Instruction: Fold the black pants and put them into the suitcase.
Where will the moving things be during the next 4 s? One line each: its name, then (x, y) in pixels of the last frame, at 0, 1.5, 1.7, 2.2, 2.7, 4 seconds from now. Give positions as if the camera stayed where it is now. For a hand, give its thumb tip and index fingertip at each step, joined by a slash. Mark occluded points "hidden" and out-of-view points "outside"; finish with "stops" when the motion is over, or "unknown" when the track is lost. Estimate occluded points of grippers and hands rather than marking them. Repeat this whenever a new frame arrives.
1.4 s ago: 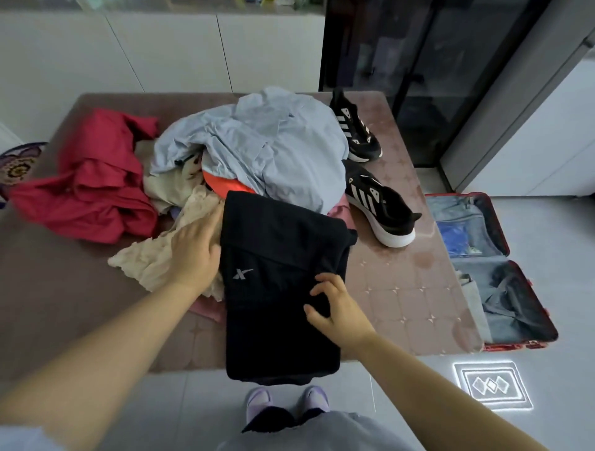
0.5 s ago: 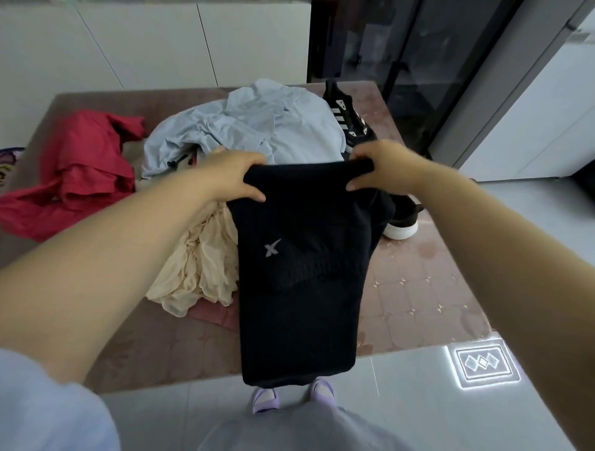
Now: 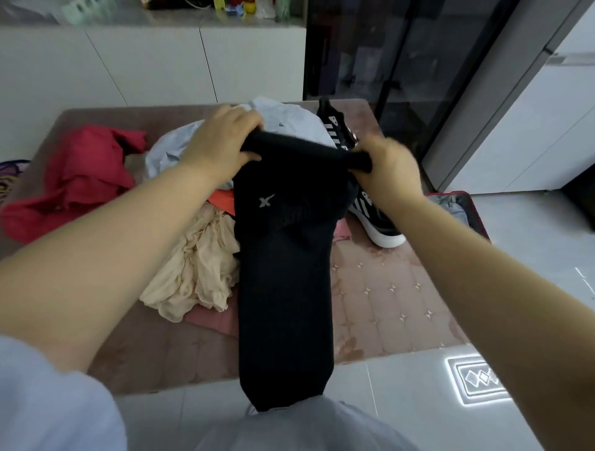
black pants: (286, 260) (289, 300) (288, 298) (291, 301) (308, 239) (307, 299)
left hand: (257, 157)/(255, 131) (261, 243)/(259, 205) (265, 253)/(262, 216) (279, 246)/(282, 230) (273, 199)/(271, 193) (316, 268)/(312, 224)
right hand: (360, 164)/(358, 155) (321, 262)/(325, 223) (313, 268)/(315, 224) (327, 276)/(318, 222) (367, 202)/(356, 185) (316, 323)/(337, 269)

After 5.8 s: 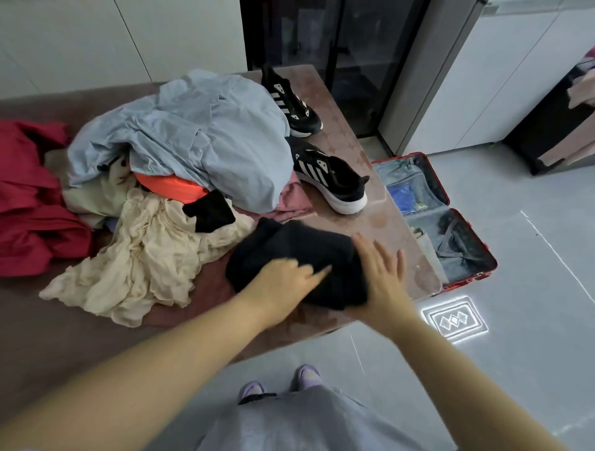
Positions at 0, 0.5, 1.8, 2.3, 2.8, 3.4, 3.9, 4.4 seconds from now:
black pants: (302, 256) (310, 271) (318, 288) (449, 295) (562, 251) (536, 223) (528, 204) (483, 230)
left hand: (297, 283)/(320, 271) (274, 311)/(284, 279) (302, 291)/(295, 269) (445, 320)/(450, 265) (576, 257)/(562, 242) (527, 206)/(516, 220) (539, 207)/(520, 216) (477, 225)/(459, 236)
right hand: (341, 307)/(350, 239) (338, 297)/(335, 285) (342, 286)/(363, 273) (473, 286)/(491, 266) outside/(589, 279) (549, 226)/(546, 234) (539, 208)/(532, 221) (494, 237)/(490, 232)

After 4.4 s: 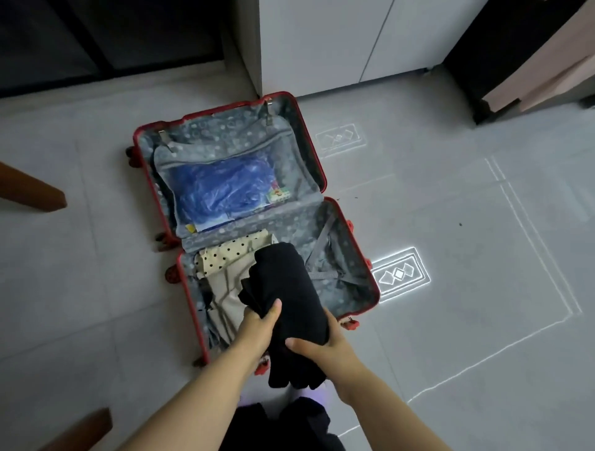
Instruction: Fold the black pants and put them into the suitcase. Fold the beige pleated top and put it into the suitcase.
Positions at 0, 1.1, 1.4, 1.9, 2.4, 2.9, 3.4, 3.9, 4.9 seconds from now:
black pants: (290, 307) (301, 249) (301, 247) (306, 252) stops
left hand: (283, 293)/(268, 299) (302, 264)/(296, 245) (300, 268)/(298, 246) (261, 293)/(246, 265) outside unknown
right hand: (287, 347)/(305, 310) (302, 267)/(320, 247) (296, 267)/(304, 250) (305, 312)/(312, 279) outside/(191, 382) unknown

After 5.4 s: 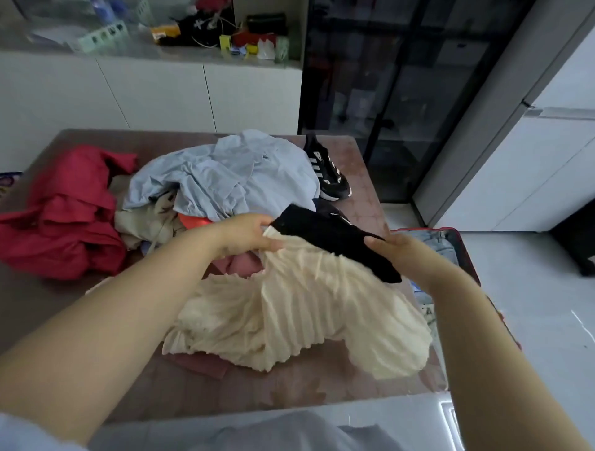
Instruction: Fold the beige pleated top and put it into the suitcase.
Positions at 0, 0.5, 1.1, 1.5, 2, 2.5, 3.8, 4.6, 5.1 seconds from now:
beige pleated top with black collar: (293, 302) (273, 307) (271, 338) (290, 329) (275, 313) (275, 273) (250, 282) (235, 275) (231, 276)
left hand: (286, 249)/(290, 239) (266, 258)/(271, 244) (313, 318)/(339, 341) (333, 273)/(344, 263) (314, 228)/(310, 231) (236, 188)/(239, 174) (205, 295)/(186, 303) (148, 209)/(143, 178) (163, 307)/(169, 301)
right hand: (353, 239)/(365, 263) (358, 256)/(358, 253) (345, 280)/(351, 269) (350, 299)/(375, 285) (344, 310)/(351, 288) (393, 192)/(385, 184) (289, 299)/(309, 276) (296, 274)/(299, 251) (283, 291)/(276, 285)

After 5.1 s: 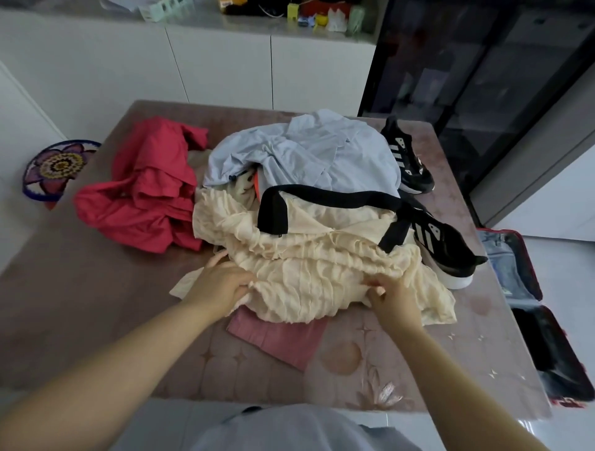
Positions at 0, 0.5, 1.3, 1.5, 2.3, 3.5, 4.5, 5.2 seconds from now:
beige pleated top with black collar: (307, 265) (325, 275) (335, 266) (336, 291) (334, 303) (325, 260) (329, 255) (326, 260)
left hand: (249, 291)/(254, 285) (253, 233)/(257, 218) (278, 281)/(286, 267) (299, 335)/(310, 323) (289, 229)/(282, 209) (237, 233)/(224, 224) (233, 215)/(251, 194) (252, 214)/(274, 188)
right hand: (372, 289)/(362, 281) (388, 243)/(388, 217) (419, 315)/(427, 306) (418, 358)/(401, 336) (395, 235)/(403, 193) (393, 212)/(406, 200) (284, 221)/(294, 181) (304, 232)/(305, 230)

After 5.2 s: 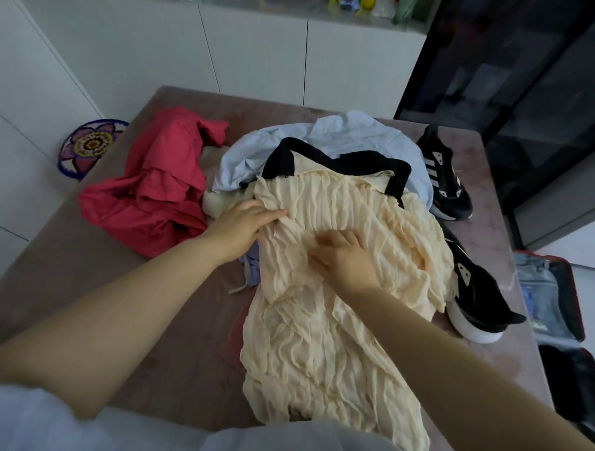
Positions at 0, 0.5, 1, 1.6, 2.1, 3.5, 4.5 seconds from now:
beige pleated top with black collar: (330, 293) (335, 286) (338, 283) (346, 292) (359, 296) (348, 290) (336, 291)
left hand: (256, 230)/(282, 204) (271, 190)/(269, 185) (313, 221)/(320, 206) (334, 240)/(328, 214) (438, 208)/(453, 176) (393, 217)/(399, 203) (253, 393)/(279, 365)
right hand: (309, 259)/(311, 255) (315, 245)/(310, 235) (359, 221)/(352, 213) (448, 251)/(445, 252) (519, 186)/(516, 192) (402, 238)/(398, 222) (404, 435)/(387, 407)

